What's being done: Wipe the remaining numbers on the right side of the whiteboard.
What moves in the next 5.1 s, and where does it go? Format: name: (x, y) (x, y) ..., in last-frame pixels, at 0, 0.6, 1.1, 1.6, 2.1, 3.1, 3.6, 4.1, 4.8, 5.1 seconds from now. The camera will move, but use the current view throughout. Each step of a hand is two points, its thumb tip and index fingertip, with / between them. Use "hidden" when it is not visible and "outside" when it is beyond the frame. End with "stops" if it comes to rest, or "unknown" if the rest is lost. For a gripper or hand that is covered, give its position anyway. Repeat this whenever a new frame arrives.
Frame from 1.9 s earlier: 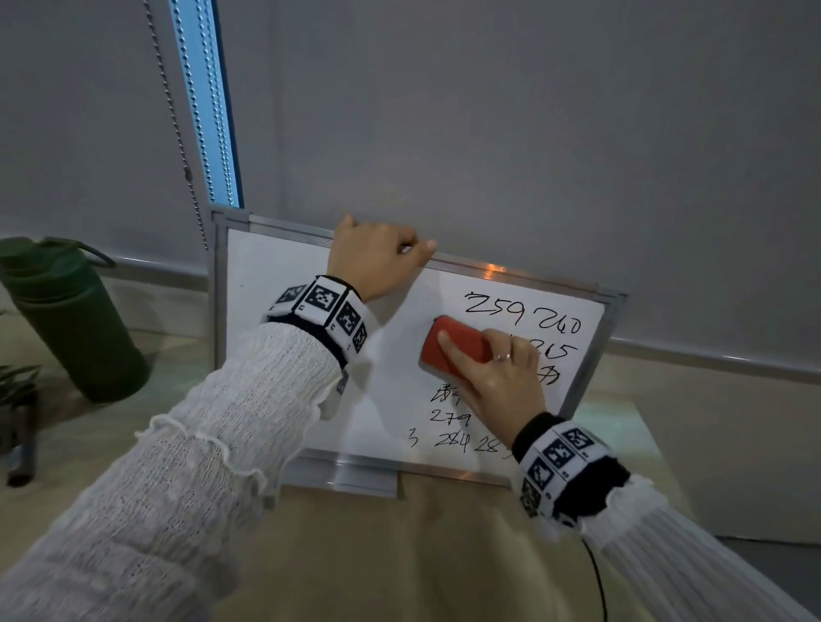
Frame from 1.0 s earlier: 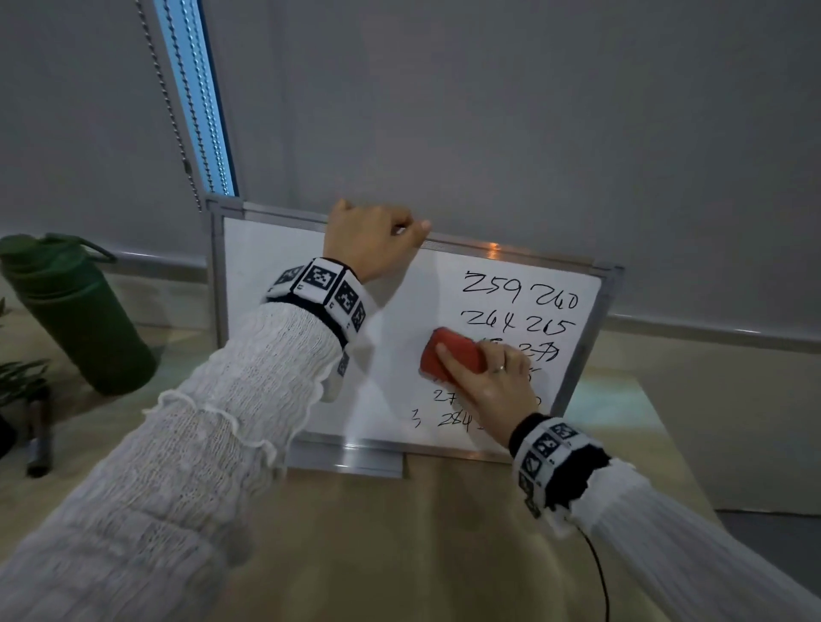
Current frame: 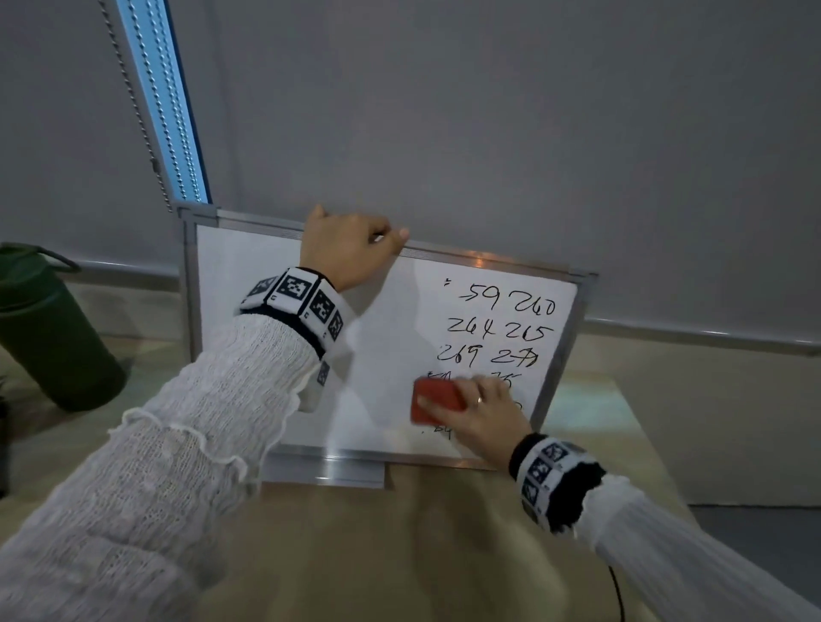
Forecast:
red board eraser: (439, 401) (437, 416) (444, 365) (450, 349) (468, 331) (436, 422) (443, 427) (469, 333) (460, 338) (455, 337)
small metal-framed whiteboard: (378, 344) (377, 343) (378, 346) (382, 352) (344, 335) (353, 336) (351, 337) (350, 333) (350, 342) (347, 343)
left hand: (404, 224)/(385, 247) (404, 225)/(386, 248) (408, 227)/(387, 251) (410, 231)/(391, 257) (378, 217)/(359, 237) (429, 228)/(407, 250) (427, 227)/(403, 246) (423, 224)/(399, 246) (425, 229)/(399, 252) (427, 229)/(401, 253)
right hand: (454, 420)/(424, 388) (458, 421)/(420, 405) (451, 392)/(427, 351) (458, 368)/(433, 332) (463, 357)/(459, 302) (453, 430)/(419, 411) (455, 426)/(424, 418) (467, 351)/(455, 310) (456, 358)/(445, 315) (453, 367)/(445, 310)

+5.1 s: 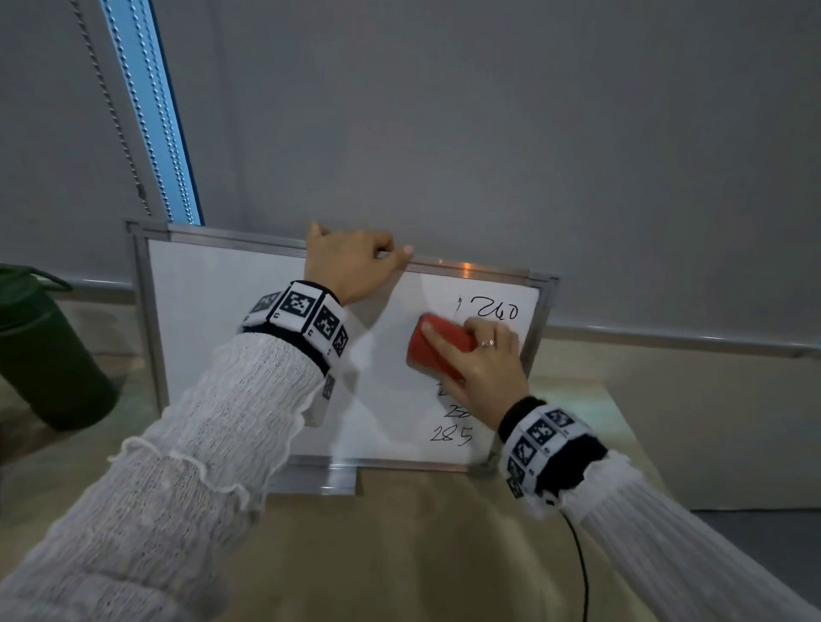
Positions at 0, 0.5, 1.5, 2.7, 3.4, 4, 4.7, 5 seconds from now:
red board eraser: (441, 346) (474, 329) (458, 398) (484, 378) (469, 413) (504, 345) (517, 356) (521, 348)
right hand: (441, 376)/(430, 320) (466, 357)/(463, 305) (464, 418)/(446, 383) (492, 403)/(469, 361) (489, 422)/(448, 400) (501, 360)/(485, 323) (504, 372)/(502, 332) (499, 367)/(519, 313)

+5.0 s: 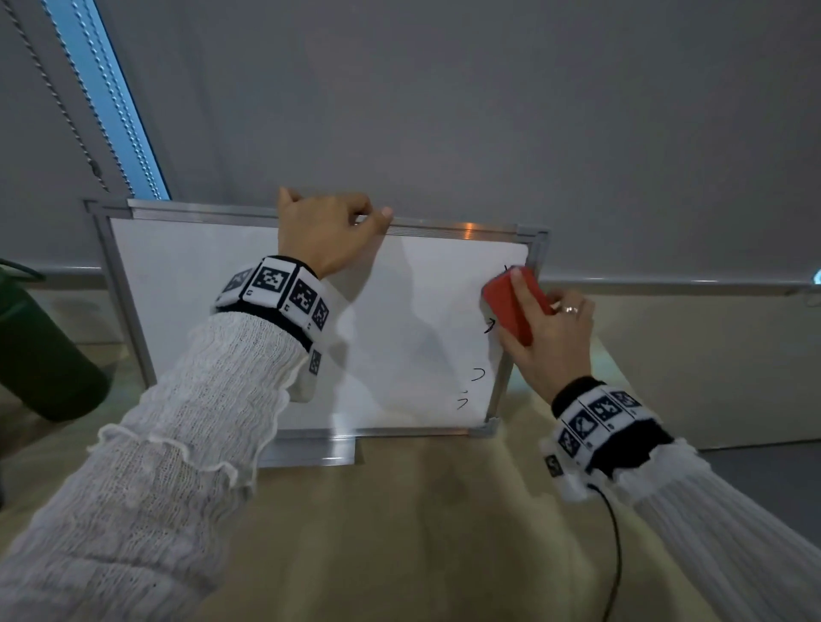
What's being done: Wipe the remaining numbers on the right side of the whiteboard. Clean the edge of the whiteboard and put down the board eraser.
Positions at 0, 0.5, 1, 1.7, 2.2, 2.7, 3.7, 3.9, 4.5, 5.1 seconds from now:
red board eraser: (516, 304) (497, 328) (494, 366) (484, 333) (492, 337) (495, 302) (374, 439) (309, 449) (279, 452) (279, 452)
small metal-framed whiteboard: (321, 328) (320, 329) (318, 326) (316, 325) (316, 324) (317, 321) (331, 326) (337, 328) (343, 323) (345, 330)
left hand: (389, 204)/(369, 229) (388, 206)/(366, 230) (392, 204)/(369, 225) (386, 198)/(366, 221) (385, 197)/(365, 220) (383, 195)/(363, 217) (319, 194)/(308, 227) (294, 200)/(298, 212) (230, 190)/(236, 205) (168, 196)/(186, 201)
right hand: (494, 325)/(511, 268) (466, 336)/(525, 287) (466, 373)/(513, 320) (457, 338)/(508, 307) (464, 344)/(516, 313) (467, 310)/(524, 276) (383, 461)/(358, 417) (324, 468)/(301, 432) (448, 302)/(483, 279) (358, 398)/(356, 388)

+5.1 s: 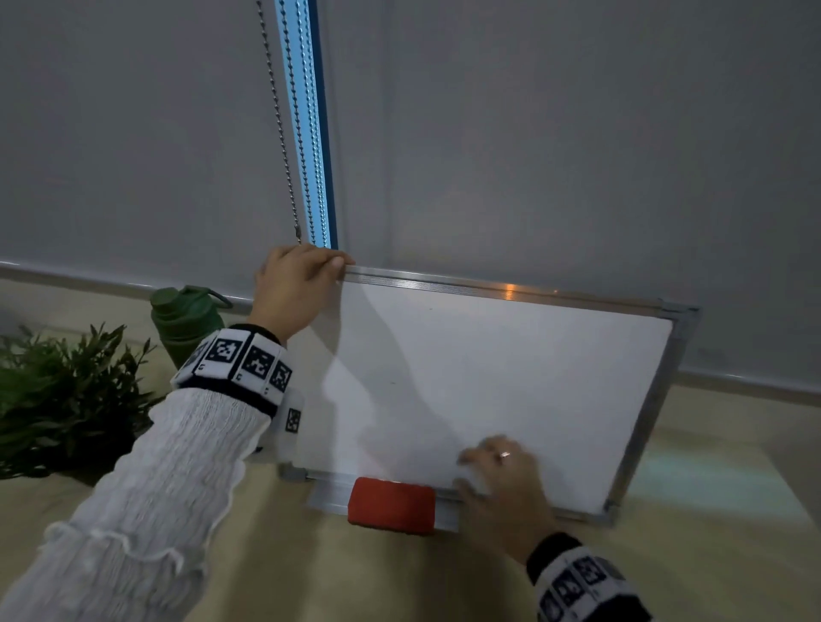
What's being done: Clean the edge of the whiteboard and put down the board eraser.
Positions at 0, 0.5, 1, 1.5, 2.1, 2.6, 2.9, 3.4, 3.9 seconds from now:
red board eraser: (391, 505) (388, 448) (449, 349) (370, 356) (377, 505) (386, 510) stops
small metal-framed whiteboard: (467, 394) (470, 394) (461, 393) (459, 390) (463, 387) (454, 390) (454, 387) (506, 333) (501, 321)
left hand: (341, 256)/(350, 258) (323, 250)/(340, 256) (325, 250)/(342, 256) (326, 247)/(341, 251) (321, 250)/(338, 255) (304, 261)/(315, 247) unknown
right hand: (468, 465)/(467, 453) (399, 470)/(394, 413) (417, 367)/(446, 325) (357, 389)/(359, 337) (390, 562)/(372, 517) (672, 372)/(637, 371) (661, 369)/(651, 381) (693, 324)/(672, 329) (688, 305)/(674, 302)

